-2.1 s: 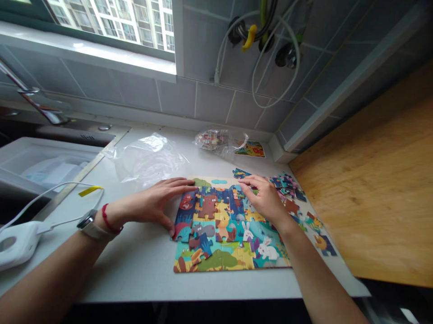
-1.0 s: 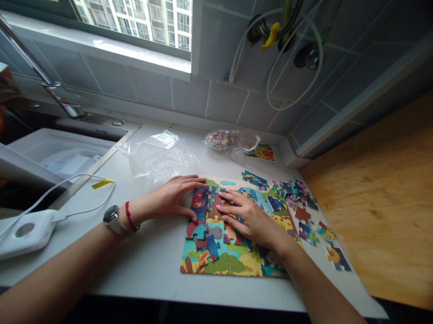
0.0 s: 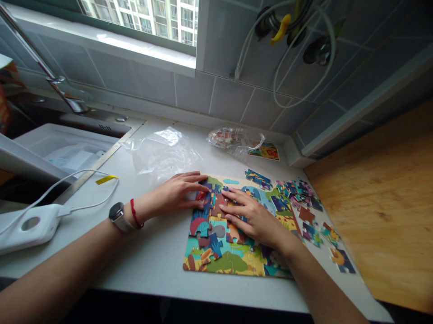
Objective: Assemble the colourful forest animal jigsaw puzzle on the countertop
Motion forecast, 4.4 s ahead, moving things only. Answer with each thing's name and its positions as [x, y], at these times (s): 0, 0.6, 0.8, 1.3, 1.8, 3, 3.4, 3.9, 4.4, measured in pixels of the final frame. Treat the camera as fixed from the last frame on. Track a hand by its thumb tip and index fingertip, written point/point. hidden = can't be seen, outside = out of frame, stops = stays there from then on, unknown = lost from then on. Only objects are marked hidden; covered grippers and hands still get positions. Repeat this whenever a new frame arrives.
assembled forest animal jigsaw section: [216, 221] [216, 221] [217, 221] [216, 221] [216, 221] [216, 221] [217, 221] [217, 221] [226, 221]
left hand: [204, 206]/[209, 193] [203, 193]/[209, 183] [203, 207]/[210, 185] [204, 211]/[212, 186] [204, 212]/[212, 190] [205, 210]/[212, 192] [200, 200]/[208, 197] [197, 204]/[207, 198] [204, 202]/[211, 186]
right hand: [228, 216]/[217, 208] [228, 216]/[217, 208] [229, 216]/[218, 208] [229, 216]/[217, 208] [226, 219]/[215, 207] [223, 221]/[214, 208] [226, 217]/[222, 196] [227, 216]/[221, 194] [231, 203]/[224, 190]

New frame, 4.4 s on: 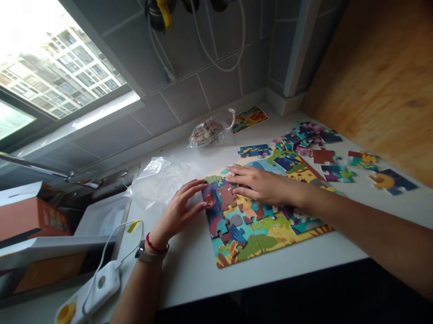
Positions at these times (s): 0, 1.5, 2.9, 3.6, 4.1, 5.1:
assembled forest animal jigsaw section: [238, 208] [237, 211] [228, 210] stops
left hand: [207, 204]/[209, 186] [219, 218]/[217, 188] stops
right hand: [234, 191]/[224, 181] [244, 251]/[234, 231] [245, 199]/[243, 188] [240, 201]/[233, 193] [242, 201]/[234, 192] [244, 198]/[236, 190]

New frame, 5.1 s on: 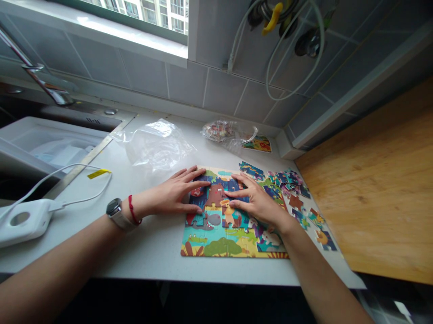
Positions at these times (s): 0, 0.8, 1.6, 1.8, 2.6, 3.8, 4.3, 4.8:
blue patterned jigsaw strip: [251, 169] [251, 169] [250, 168] [250, 167] [252, 171] [273, 190] [254, 224] [215, 219]
left hand: [202, 213]/[210, 185] [201, 185]/[209, 175] [195, 170]/[200, 171] [195, 170]/[200, 172] [195, 171]/[199, 174] [198, 176]/[199, 178] [198, 177]/[200, 180] [199, 180]/[200, 182]
right hand: [229, 204]/[224, 194] [267, 174]/[259, 202] [253, 175]/[254, 164] [249, 178]/[247, 168] [253, 180]/[251, 171] [267, 196]/[272, 187] [249, 234]/[245, 214] [213, 231]/[210, 214]

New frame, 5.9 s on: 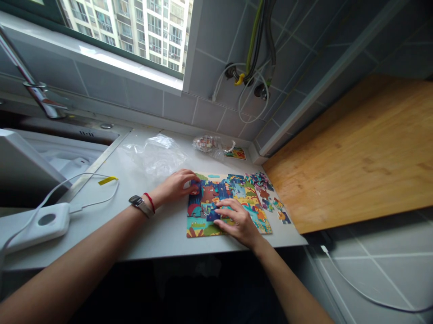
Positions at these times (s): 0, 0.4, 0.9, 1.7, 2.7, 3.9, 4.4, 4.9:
blue patterned jigsaw strip: [213, 212] [235, 181] [223, 179] [226, 180] [220, 177] [241, 187] stops
right hand: [217, 220]/[214, 213] [237, 184]/[237, 182] [220, 182]/[218, 179] [219, 174]/[217, 172] [212, 174]/[213, 170] [242, 186]/[243, 186] [261, 175]/[265, 181] [274, 233]/[269, 219]

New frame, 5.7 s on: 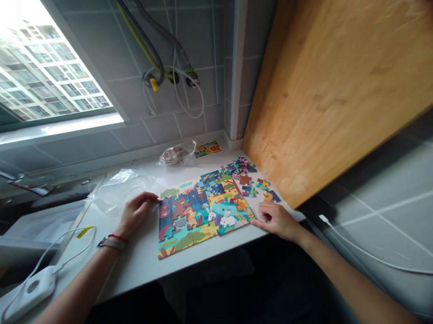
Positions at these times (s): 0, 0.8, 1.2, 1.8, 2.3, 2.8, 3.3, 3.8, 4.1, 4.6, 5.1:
teal and orange jigsaw piece: [263, 184] [261, 186] [258, 180] [167, 213] [178, 203] [174, 204] [177, 203] [178, 204] [179, 204] [178, 203] [177, 199]
navy jigsaw piece with orange circle: [271, 196] [271, 196] [271, 196] [272, 198] [271, 203] [220, 184] [187, 187] stops
left hand: [152, 201]/[157, 199] [260, 190]/[268, 183] [260, 186]/[266, 179] [166, 218]/[166, 210] [175, 207]/[177, 193] [173, 208]/[175, 195] [174, 210]/[176, 199] [176, 210]/[178, 201] [176, 210]/[178, 201] [176, 208]/[176, 200] [172, 205]/[170, 191]
right hand: [251, 220]/[266, 224] [259, 222]/[268, 231] [258, 219]/[268, 230] [271, 207]/[268, 200] [269, 206]/[273, 192] [219, 183]/[222, 177] [182, 183]/[182, 178] [182, 188]/[180, 181] [186, 190]/[183, 189] [185, 187]/[184, 183] [178, 195]/[179, 189]

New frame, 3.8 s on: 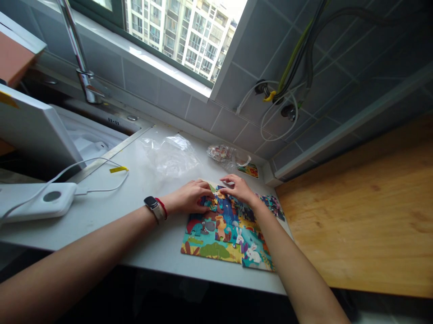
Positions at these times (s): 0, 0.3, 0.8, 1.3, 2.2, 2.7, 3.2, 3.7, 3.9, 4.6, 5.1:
teal and orange jigsaw piece: [209, 202] [210, 204] [210, 203] [217, 200] [241, 195] [235, 198] [241, 197] [213, 227] [212, 230] stops
left hand: [208, 209]/[213, 201] [209, 209]/[213, 201] [210, 208]/[213, 199] [213, 204]/[221, 191] [206, 188]/[207, 188] stops
right hand: [219, 190]/[219, 182] [221, 194]/[216, 191] [225, 192]/[223, 187] [225, 199]/[223, 192] [246, 191]/[246, 190] [241, 193]/[239, 192] [246, 192]/[245, 189] [218, 217]/[214, 216] [215, 221]/[212, 223] [210, 240]/[206, 224] [209, 239]/[207, 225]

